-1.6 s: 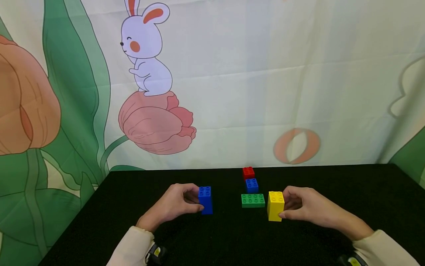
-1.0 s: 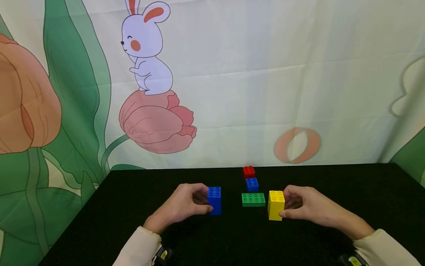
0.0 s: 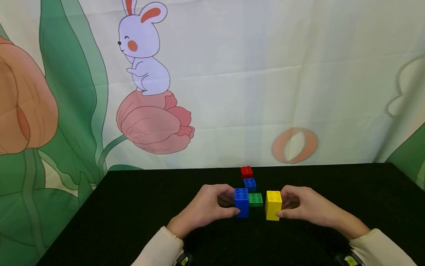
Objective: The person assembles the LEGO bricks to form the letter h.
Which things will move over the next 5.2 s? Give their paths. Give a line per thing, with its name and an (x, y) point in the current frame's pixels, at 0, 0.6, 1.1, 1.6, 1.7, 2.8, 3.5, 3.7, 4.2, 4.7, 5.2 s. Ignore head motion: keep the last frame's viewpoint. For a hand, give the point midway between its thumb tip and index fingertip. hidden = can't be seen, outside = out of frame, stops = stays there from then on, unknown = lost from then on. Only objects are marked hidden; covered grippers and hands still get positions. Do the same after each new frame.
tall blue LEGO brick: (242, 202) (253, 205) stops
flat green LEGO brick: (254, 199) (254, 199) (254, 199) (254, 199) (254, 199) (254, 199) (238, 197) (237, 197) (240, 189) (233, 178) (231, 176)
left hand: (237, 199) (246, 200) (247, 202) (246, 201) (246, 200) (238, 190) (240, 192) (240, 193) (238, 189) (237, 182) (242, 179)

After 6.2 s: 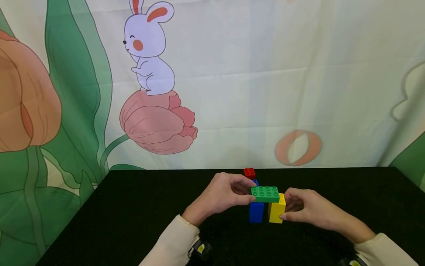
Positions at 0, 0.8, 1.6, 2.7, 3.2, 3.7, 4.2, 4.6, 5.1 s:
right hand: (275, 205) (275, 204) (275, 204) (270, 184) stops

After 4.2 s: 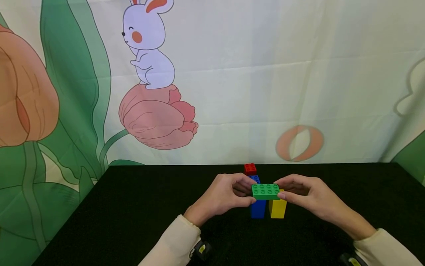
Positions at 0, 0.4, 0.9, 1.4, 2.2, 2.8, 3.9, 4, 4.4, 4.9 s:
left hand: (252, 189) (252, 189) (252, 188) (253, 188) (248, 178) (243, 174) (248, 177) (248, 177) (247, 175) (244, 167)

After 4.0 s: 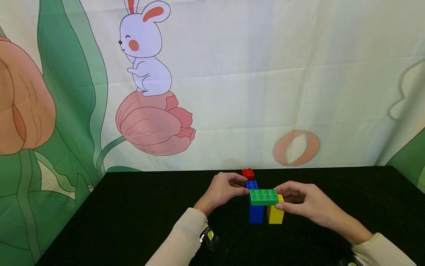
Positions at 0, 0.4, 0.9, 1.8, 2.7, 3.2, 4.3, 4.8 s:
left hand: (246, 182) (244, 181) (241, 172) (250, 174) (251, 179) stops

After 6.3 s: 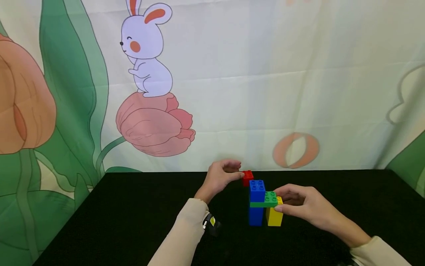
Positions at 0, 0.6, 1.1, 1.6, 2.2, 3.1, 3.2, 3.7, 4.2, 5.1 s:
small red LEGO brick: (248, 178) (248, 178) (248, 178) (247, 176) (243, 168) (251, 170) (251, 171) (259, 175) stops
left hand: (240, 166) (241, 170) (242, 172) (240, 170) (237, 161) (242, 162) (243, 163) (249, 166) (249, 169) (250, 172)

